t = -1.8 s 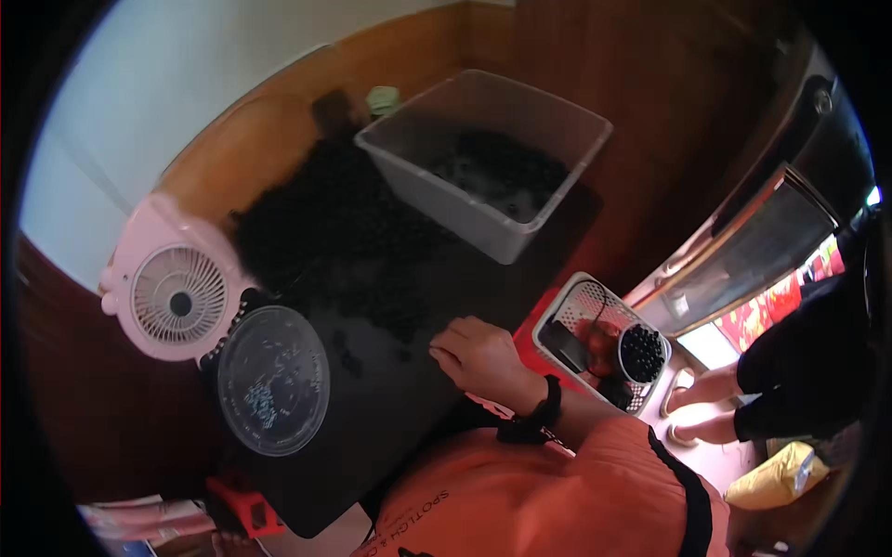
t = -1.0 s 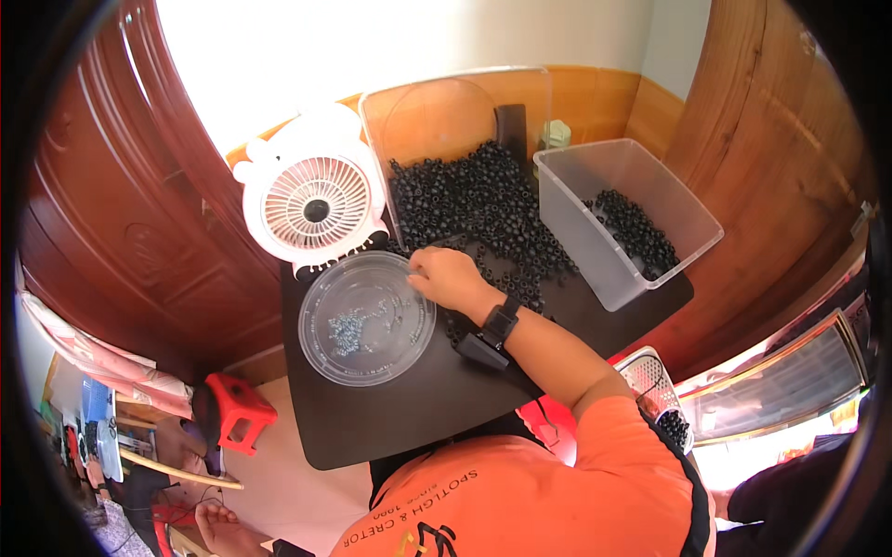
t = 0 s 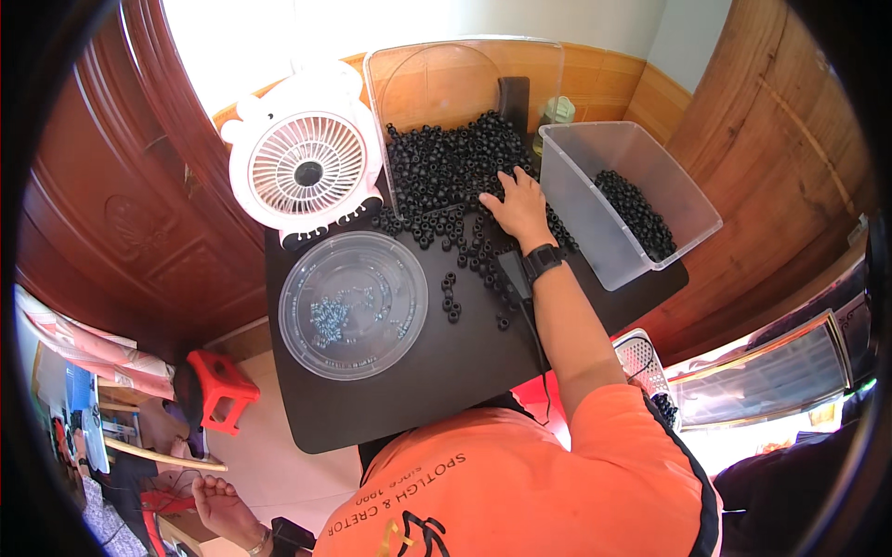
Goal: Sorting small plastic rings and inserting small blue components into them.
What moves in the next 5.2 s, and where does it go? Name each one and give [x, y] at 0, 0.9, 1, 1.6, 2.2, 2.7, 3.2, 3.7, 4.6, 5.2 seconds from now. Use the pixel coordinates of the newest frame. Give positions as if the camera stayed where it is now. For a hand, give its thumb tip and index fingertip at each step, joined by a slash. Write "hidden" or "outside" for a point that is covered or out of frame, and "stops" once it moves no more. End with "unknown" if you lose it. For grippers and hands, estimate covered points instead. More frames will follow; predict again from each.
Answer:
left hand: [194, 487]/[198, 476] [204, 478]/[209, 470] [205, 473]/[211, 465] [208, 476]/[214, 467] [205, 479]/[209, 469] [207, 472]/[213, 463] [207, 472]/[213, 463] [212, 433]/[220, 424] [393, 374]/[406, 377] [401, 399]/[409, 400]
right hand: [486, 198]/[503, 172] [496, 270]/[506, 213] [508, 308]/[518, 234] [486, 296]/[486, 242] [466, 331]/[448, 299] [541, 250]/[542, 226] [530, 290]/[532, 279] [481, 314]/[483, 305] [352, 485]/[336, 471] [366, 493]/[354, 483]

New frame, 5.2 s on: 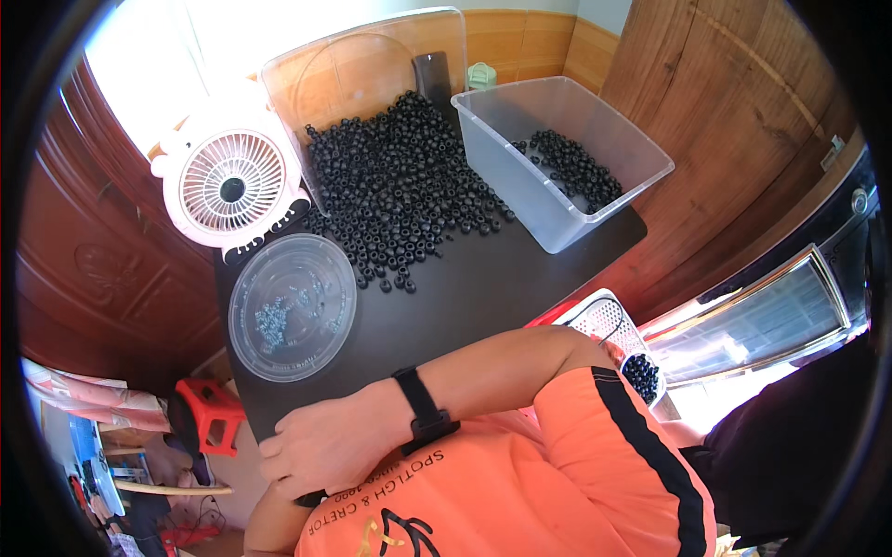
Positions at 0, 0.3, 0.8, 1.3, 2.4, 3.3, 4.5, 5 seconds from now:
clear round plastic lid with blue components: [293, 308] [293, 308] [293, 308] [291, 310] [282, 335] [301, 335] [299, 331] [262, 337]
left hand: [345, 394]/[357, 395] [346, 409]/[356, 407] [290, 414]/[305, 411] [215, 363]/[222, 349] [230, 386]/[241, 367] [243, 383]/[259, 364] [228, 379]/[256, 360] [200, 380]/[224, 364]
right hand: [319, 490]/[306, 481] [322, 488]/[303, 482] [303, 375]/[299, 343] [340, 282]/[344, 259] [331, 290]/[325, 261] [244, 326]/[244, 310] [299, 386]/[284, 386] [300, 305]/[287, 297]

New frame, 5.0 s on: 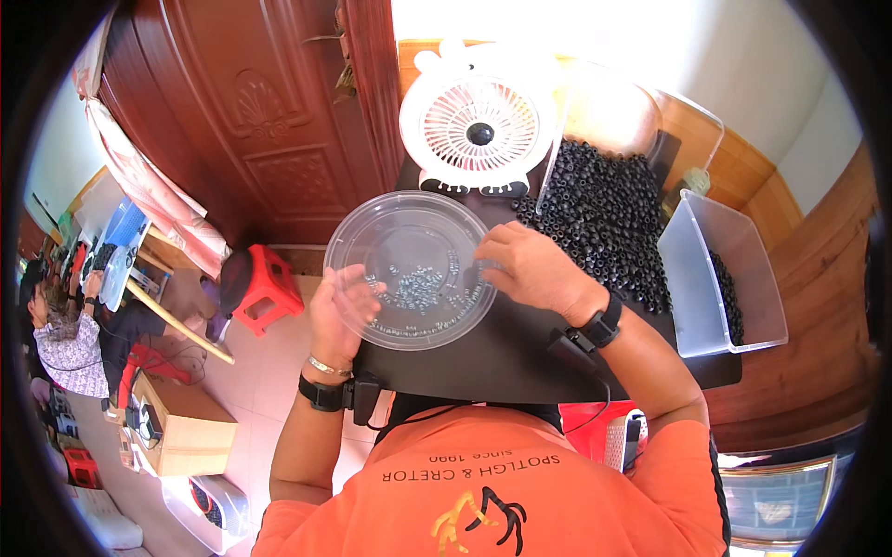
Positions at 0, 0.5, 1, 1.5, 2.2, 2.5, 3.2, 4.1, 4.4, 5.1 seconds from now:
clear round plastic lid with blue components: [411, 270] [411, 270] [406, 265] [265, 285] [306, 289] [379, 269] [439, 264] stops
left hand: [325, 267]/[360, 269] [330, 261]/[363, 264] [332, 264]/[353, 261] [217, 327]/[232, 311] [244, 316]/[260, 303] [308, 274]/[326, 271] [336, 288]/[345, 276] [362, 323]/[352, 294] [369, 324]/[355, 300] [369, 327]/[358, 303]
right hand: [490, 272]/[482, 257] [450, 297]/[451, 290] [456, 284]/[457, 279] [543, 282]/[543, 280] [550, 283]/[552, 281] [547, 283]/[548, 280] [542, 285]/[545, 283] stops

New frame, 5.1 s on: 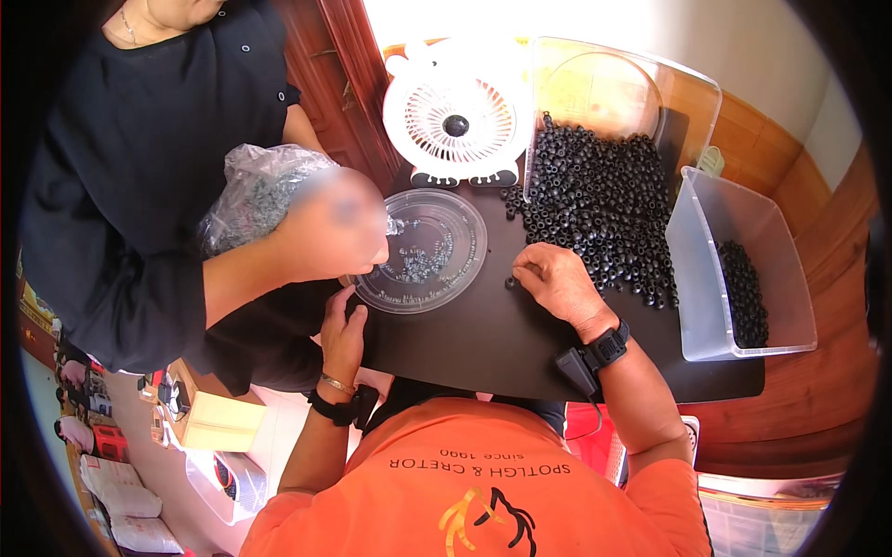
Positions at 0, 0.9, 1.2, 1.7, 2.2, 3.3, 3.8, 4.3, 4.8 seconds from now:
small black plastic ring: hidden hidden hidden [519, 273] hidden [379, 324] [385, 322] stops
left hand: [360, 310]/[352, 289] [368, 316]/[364, 293] [405, 332]/[410, 317] [478, 296]/[494, 294] [487, 333]/[508, 331] [373, 323]/[384, 325] [380, 321]/[391, 322] stops
right hand: [520, 271]/[524, 269] [530, 261]/[533, 260] [538, 264]/[538, 259] [521, 282]/[517, 270] [495, 344]/[476, 324] [472, 220]/[466, 217] [476, 219]/[475, 219] [470, 231]/[468, 229] [464, 257]/[466, 252]

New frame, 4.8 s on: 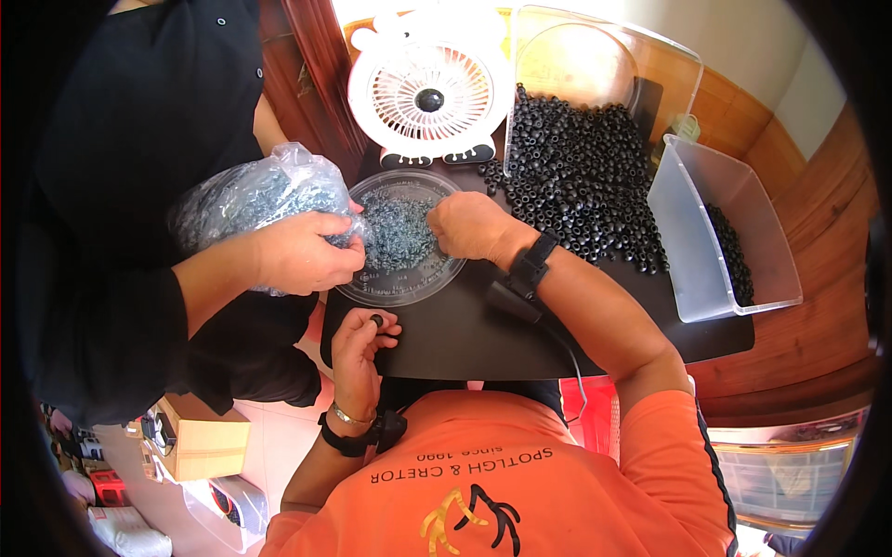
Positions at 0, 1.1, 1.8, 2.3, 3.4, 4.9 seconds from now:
small black plastic ring: [376, 320] [496, 314] [494, 323] [489, 321] [498, 320] [493, 335]
left hand: [371, 320]/[384, 318] [489, 312]/[498, 322] [488, 322]/[496, 333] [483, 317]/[492, 329] [483, 314]/[507, 328] [485, 333]/[500, 343]
right hand: [447, 239]/[448, 234] [511, 316]/[503, 305] [579, 292]/[578, 282] [588, 270]/[589, 266] [529, 318]/[515, 310] [504, 330]/[498, 328]

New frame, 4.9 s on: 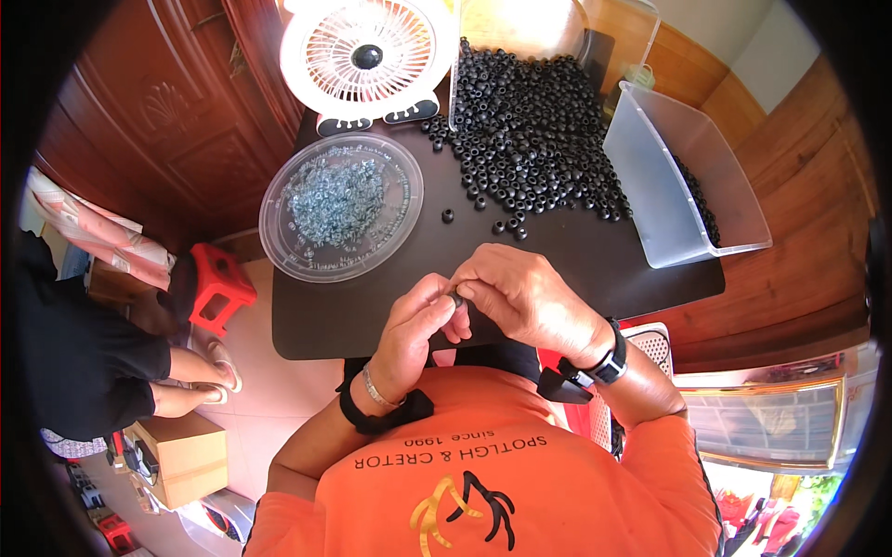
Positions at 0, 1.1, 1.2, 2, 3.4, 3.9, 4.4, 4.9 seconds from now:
small black plastic ring: [454, 298] [463, 311] [464, 311] [465, 309] [439, 292] [393, 293] [377, 295] [369, 296]
left hand: [446, 296]/[463, 306] [452, 303]/[461, 315] [452, 304]/[461, 316] [451, 301]/[464, 312] [428, 289]/[448, 292] [387, 293]/[406, 294] [369, 299]/[386, 299] [362, 296]/[377, 297]
right hand: [466, 291]/[460, 289] [465, 316]/[469, 284] [464, 319]/[467, 286] [474, 312]/[476, 288] [443, 304]/[442, 281] [402, 302]/[397, 283] [409, 205]/[409, 201] [395, 196]/[393, 197]

